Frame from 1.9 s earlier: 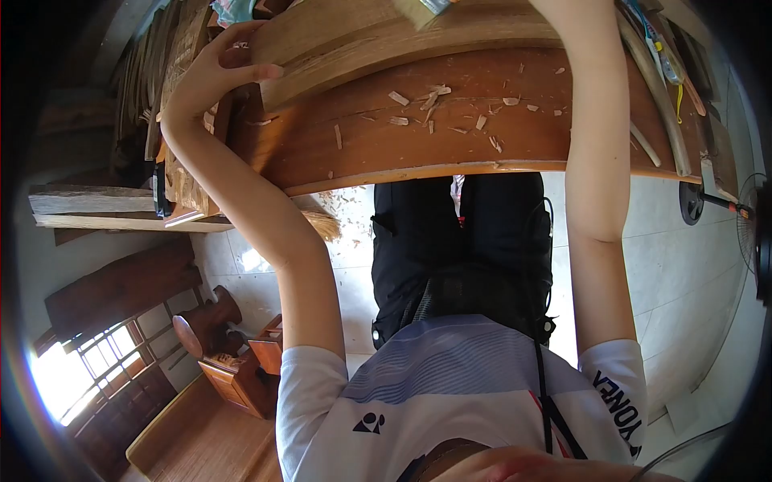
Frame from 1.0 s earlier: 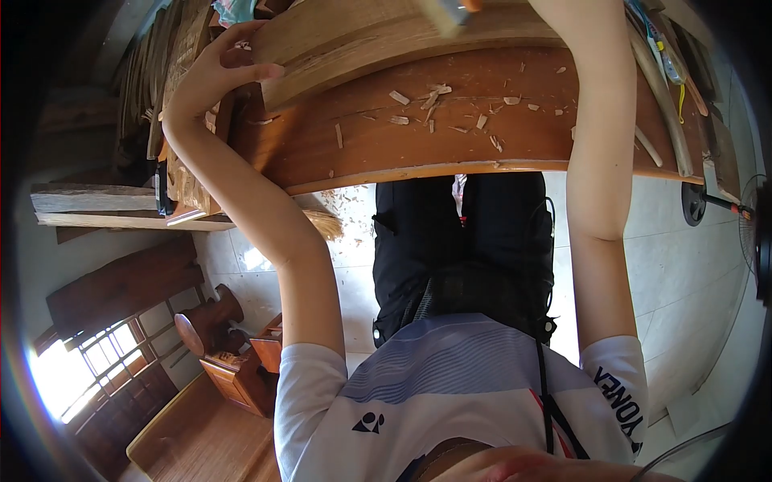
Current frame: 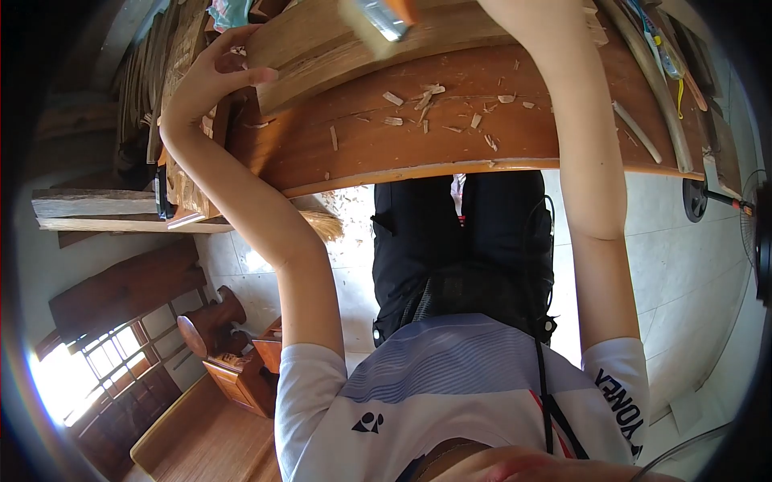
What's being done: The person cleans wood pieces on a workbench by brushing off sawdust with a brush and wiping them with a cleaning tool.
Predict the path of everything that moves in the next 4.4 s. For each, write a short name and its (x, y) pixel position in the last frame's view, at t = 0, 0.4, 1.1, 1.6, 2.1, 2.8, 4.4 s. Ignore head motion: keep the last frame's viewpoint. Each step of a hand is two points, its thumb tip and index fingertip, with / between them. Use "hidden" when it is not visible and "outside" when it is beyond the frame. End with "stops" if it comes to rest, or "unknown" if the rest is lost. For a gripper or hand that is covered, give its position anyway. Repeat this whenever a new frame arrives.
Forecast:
orange-handled paintbrush: (388, 16) (538, 2) (317, 34) (453, 3) (282, 41) (264, 27) hidden
stack of long wooden boards: (416, 34) (410, 29) (374, 46) (405, 29) (352, 50) (346, 59) (411, 25)
left hand: (271, 76)/(262, 27) (267, 76)/(261, 30) (270, 76)/(256, 29) (261, 44)/(261, 29) (260, 42)/(259, 30) (238, 52)/(239, 51) (262, 42)/(263, 28)

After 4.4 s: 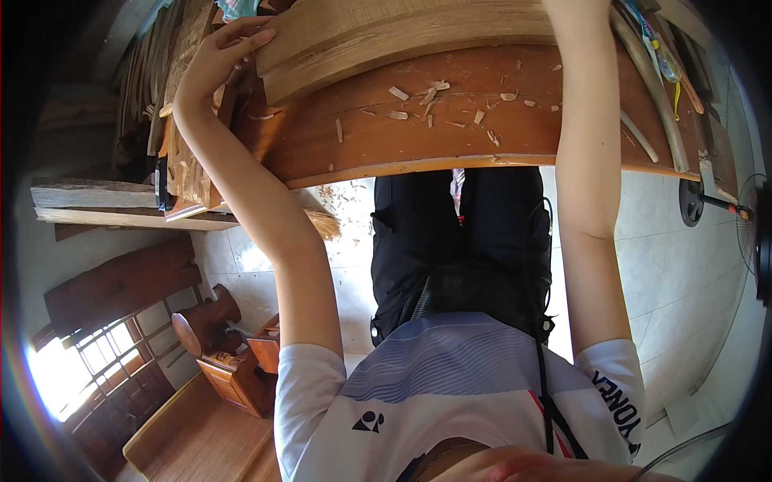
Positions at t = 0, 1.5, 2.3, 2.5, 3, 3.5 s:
orange-handled paintbrush: hidden hidden (489, 16) (326, 4) (479, 11) (377, 16)
stack of long wooden boards: (416, 24) hidden (414, 27) (358, 53) (413, 26) (397, 39)

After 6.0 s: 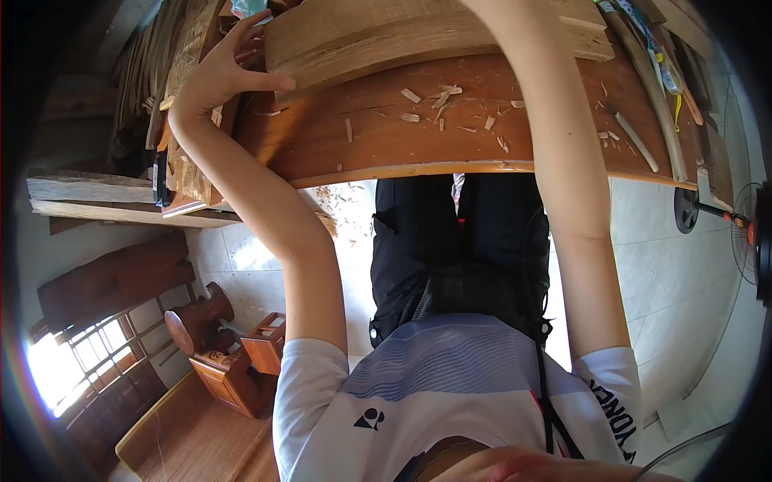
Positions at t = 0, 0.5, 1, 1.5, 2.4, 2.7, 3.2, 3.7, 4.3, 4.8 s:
orange-handled paintbrush: hidden (290, 14) outside (538, 1) hidden hidden hidden outside (302, 1) (299, 2)
stack of long wooden boards: hidden (402, 44) (410, 33) (425, 25) (403, 0) (400, 2) (397, 3) (356, 17) stops

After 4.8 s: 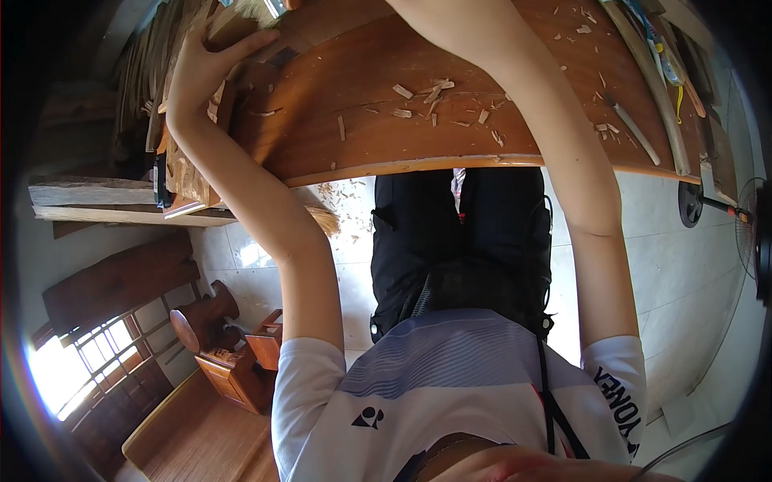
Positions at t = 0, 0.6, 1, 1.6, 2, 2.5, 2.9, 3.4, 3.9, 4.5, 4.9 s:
orange-handled paintbrush: (277, 6) (261, 12) (249, 16) (273, 1) outside hidden hidden hidden hidden hidden hidden
stack of long wooden boards: (340, 12) (346, 15) (335, 18) (341, 12) (349, 9) (361, 4) (364, 5) (360, 1) (363, 0) (359, 4) (354, 8)
left hand: (271, 36)/(253, 20) (269, 38)/(248, 21) (270, 40)/(250, 22) (272, 40)/(254, 25) (272, 43)/(257, 31) (273, 40)/(252, 30) (272, 41)/(250, 30) (268, 37)/(241, 31) (268, 30)/(252, 11) (262, 26)/(247, 1) (258, 27)/(245, 2)

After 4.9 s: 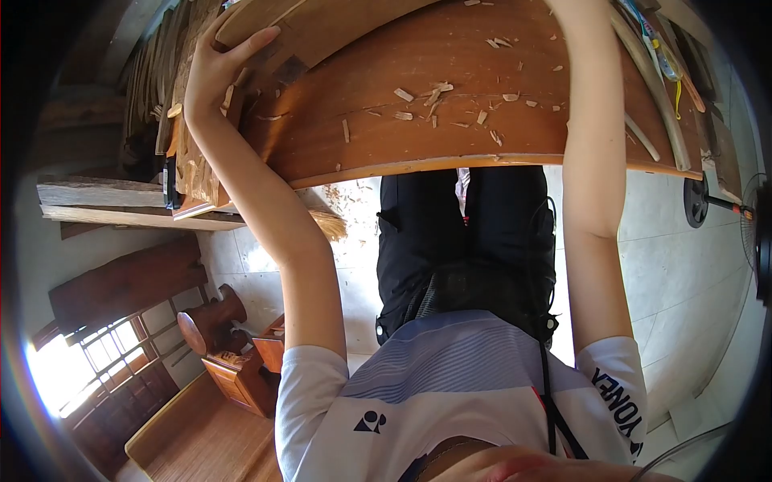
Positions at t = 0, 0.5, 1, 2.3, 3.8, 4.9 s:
stack of long wooden boards: (356, 16) (355, 15) (351, 19) (350, 20) (348, 19) (334, 21)
left hand: (265, 34)/(251, 10) (266, 34)/(251, 10) (263, 30)/(246, 7) (274, 39)/(256, 9) (262, 54)/(237, 19) (237, 14)/(240, 18)

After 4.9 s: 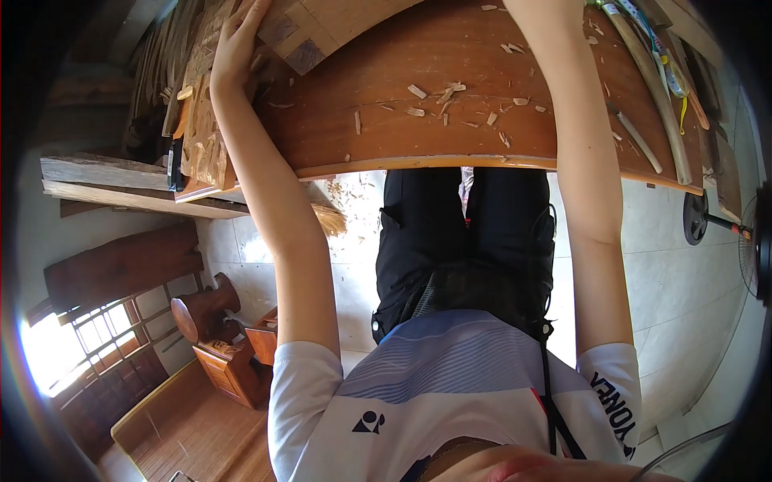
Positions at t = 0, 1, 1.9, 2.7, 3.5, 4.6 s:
left hand: (258, 0)/(259, 5) outside outside outside outside (253, 14)/(255, 3)

